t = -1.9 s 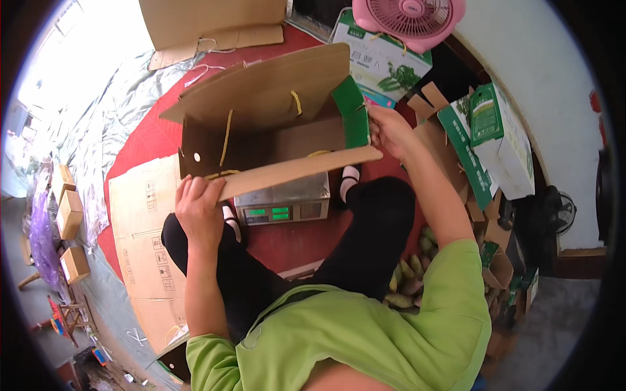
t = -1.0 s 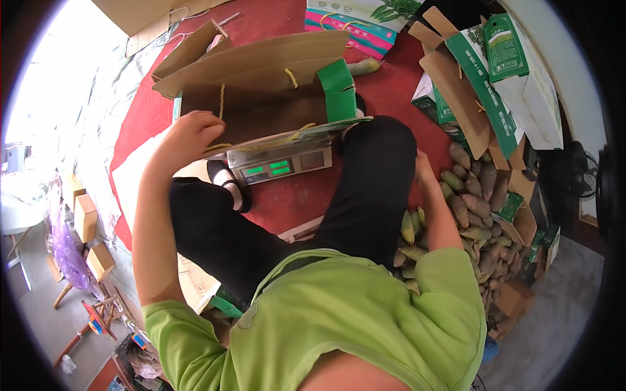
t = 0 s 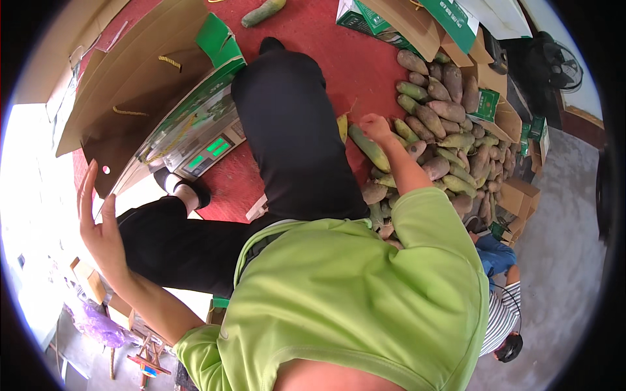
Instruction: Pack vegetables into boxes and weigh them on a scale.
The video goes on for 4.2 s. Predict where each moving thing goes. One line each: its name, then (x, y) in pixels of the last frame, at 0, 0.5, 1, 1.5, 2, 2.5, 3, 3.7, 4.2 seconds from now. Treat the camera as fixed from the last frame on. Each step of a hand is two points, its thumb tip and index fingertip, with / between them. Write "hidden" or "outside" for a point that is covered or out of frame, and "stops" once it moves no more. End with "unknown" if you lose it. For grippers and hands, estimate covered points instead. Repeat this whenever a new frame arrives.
open cardboard box with green flaps and yellow handles: (152, 106) (161, 105) (155, 114) (155, 116) (155, 123) (153, 126) (153, 129) (169, 100) (164, 103)
long green radish: (369, 148) (365, 139) (364, 103) (352, 8) (131, 127) (176, 130) hidden hidden (188, 135)
left hand: (110, 192)/(95, 165) (135, 187)/(135, 173) (137, 191)/(133, 175) (143, 187)/(140, 175) (148, 190)/(147, 180) (152, 189)/(150, 193) (148, 191)/(146, 184) (134, 192)/(135, 174) (136, 197)/(134, 177)
right hand: (360, 124)/(360, 124) (370, 155)/(376, 138) (369, 141)/(380, 131) (357, 29)/outside (153, 132)/(129, 113) (188, 139)/(170, 124) (115, 126)/(106, 119) (361, 136)/(364, 132) (330, 132)/(339, 120)

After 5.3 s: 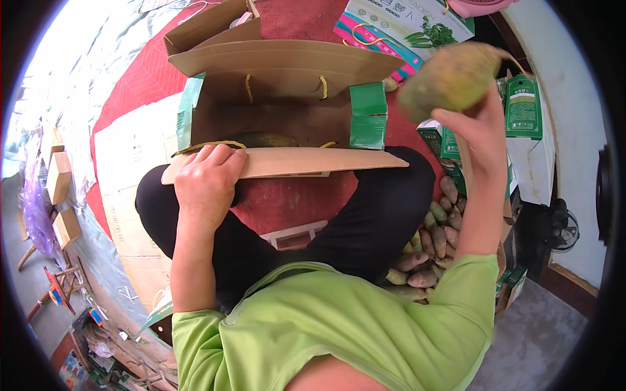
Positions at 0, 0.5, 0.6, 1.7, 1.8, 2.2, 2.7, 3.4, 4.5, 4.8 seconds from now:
open cardboard box with green flaps and yellow handles: (284, 112) (279, 113) (279, 113) (287, 101) (286, 96) (292, 101) (288, 114) (279, 113) (287, 110) (287, 110)
yellow-green radish with a root tail: (452, 78) (287, 110) (296, 116) (310, 120) stops
slender green radish: hidden hidden hidden hidden hidden hidden hidden (494, 113) (293, 128) (293, 128)
left hand: (231, 165)/(242, 153) (237, 168)/(241, 157) (238, 169)/(242, 159) (206, 158)/(223, 142) (201, 156)/(217, 140) (213, 162)/(231, 143) (230, 161)/(242, 150) (246, 157)/(248, 148) (311, 218)/(313, 210) (297, 217)/(295, 212)
right hand: (436, 110)/(452, 56) (299, 128)/(287, 97) (308, 129)/(296, 101) (382, 247)/(385, 243) (379, 257)/(383, 253) (384, 279)/(384, 269) (402, 260)/(409, 246) (534, 139)/(541, 114) (154, 270)/(145, 257) (181, 245)/(176, 235)

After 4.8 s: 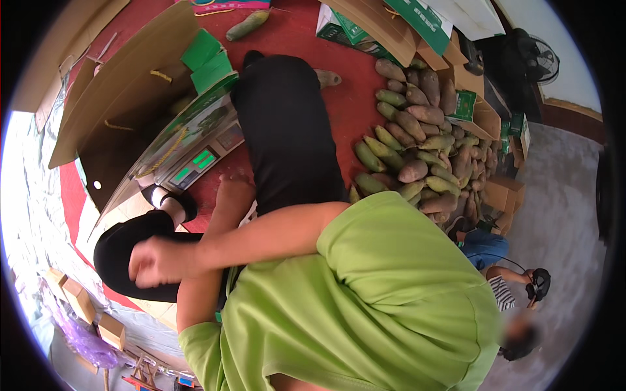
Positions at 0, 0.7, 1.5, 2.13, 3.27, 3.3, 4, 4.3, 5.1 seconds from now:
plump green radish: hidden hidden (367, 186) (363, 62) (159, 144) stops
stubby purple-brown radish: (327, 78) (327, 78) (327, 78) (327, 78) (327, 78) (327, 78) (327, 78) (327, 78) (313, 66)
left hand: (243, 190)/(240, 187) (199, 208)/(202, 194) (121, 200)/(114, 193) (128, 199)/(125, 194) (125, 197)/(123, 189) (125, 195)/(124, 188) (134, 192)/(120, 193) (138, 190)/(121, 195) (145, 189)/(124, 195)
right hand: (139, 283)/(136, 278) (351, 73)/(339, 65) (369, 197)/(370, 177) (347, 84)/(353, 54) (176, 32)/(169, 19) (206, 10)/outside (330, 101)/(332, 85) (312, 87)/(311, 65) (316, 80)/(318, 59)

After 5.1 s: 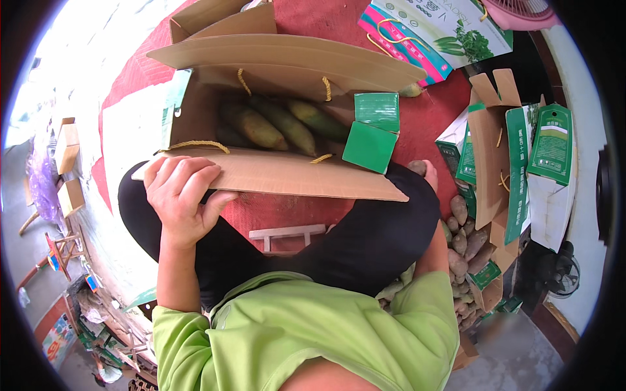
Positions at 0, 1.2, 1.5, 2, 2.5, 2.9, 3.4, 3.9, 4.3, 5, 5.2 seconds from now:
open cardboard box with green flaps and yellow handles: (282, 119) (254, 121) (272, 122) (308, 114) (294, 112) (299, 116) (298, 115) (273, 121) (255, 121) (243, 116) (253, 115)
stubby purple-brown radish: (419, 169) (289, 122) (302, 116) (323, 122) stops
large purple radish: (429, 233) (429, 233) (429, 233) (429, 233) (411, 221) (424, 228) (430, 209) (440, 175) (413, 102) (246, 97) (246, 97)
left hand: (242, 192)/(211, 171) (242, 200)/(220, 175) (243, 195)/(223, 174) (228, 180)/(216, 159) (221, 193)/(197, 168) (233, 189)/(204, 166) (243, 190)/(211, 167) (243, 198)/(215, 171) (245, 201)/(220, 172) (242, 205)/(223, 178) (245, 204)/(226, 176)
right hand: (408, 176)/(423, 161) (314, 139)/(289, 101) (301, 142)/(291, 97) (444, 166)/(447, 153) (403, 222)/(407, 225) (412, 223)/(411, 228) (396, 226)/(395, 225) (426, 204)/(432, 188) (433, 167)/(446, 95) (288, 113)/(285, 78) (396, 82)/(387, 50)

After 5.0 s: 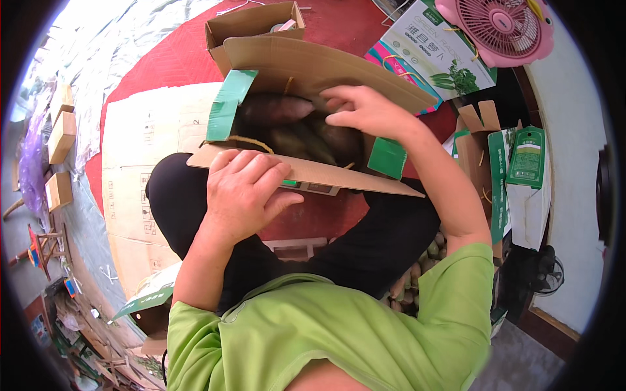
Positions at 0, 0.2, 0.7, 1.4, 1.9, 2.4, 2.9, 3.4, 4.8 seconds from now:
open cardboard box with green flaps and yellow handles: (311, 119) (319, 120) (363, 138) (362, 134) (350, 125) (337, 131) (333, 143) (327, 141) (335, 143)
long green radish: hidden hidden hidden hidden hidden hidden (491, 173) (339, 126) (320, 161)
left hand: (298, 196)/(285, 170) (300, 195)/(289, 168) (287, 177)/(276, 155) (297, 183)/(273, 157) (299, 192)/(275, 163) (297, 189)/(279, 160) (291, 175)/(282, 151) (281, 171)/(273, 149) (280, 169)/(270, 139)
right hand: (331, 126)/(325, 97) (419, 111)/(412, 87) (414, 228)/(415, 224) (379, 272)/(392, 268) (373, 255)/(381, 254) (391, 226)/(401, 220) (492, 176)/(516, 164) (347, 123)/(349, 80) (446, 106)/(444, 97)

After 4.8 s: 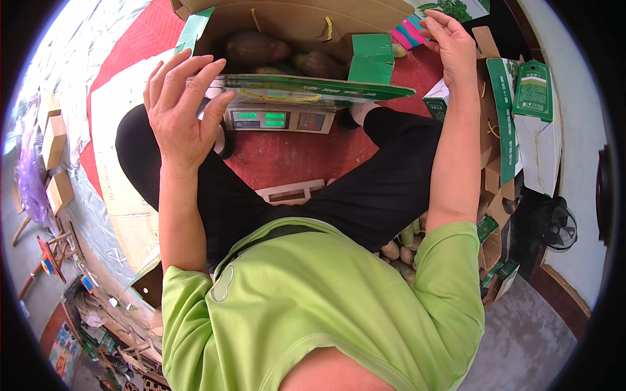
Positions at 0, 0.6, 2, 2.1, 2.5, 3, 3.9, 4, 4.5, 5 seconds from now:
open cardboard box with green flaps and yellow handles: (289, 54) (289, 54) (253, 28) (237, 25) (122, 21) (79, 159) (148, 244) (148, 244) hidden hidden
left hand: (234, 89)/(219, 60) (240, 92)/(225, 62) (222, 81)/(230, 77) (201, 75)/(205, 71) (105, 91)/(103, 94) (78, 215)/(80, 212) (116, 212)/(113, 200) (115, 190)/(115, 177) (276, 103)/(288, 90) (266, 91)/(271, 83)
right hand: (429, 20)/(426, 13) (425, 16)/(422, 10) outside outside outside (101, 104)/(102, 93) outside outside (513, 102)/(529, 118) (509, 63)/(525, 80)

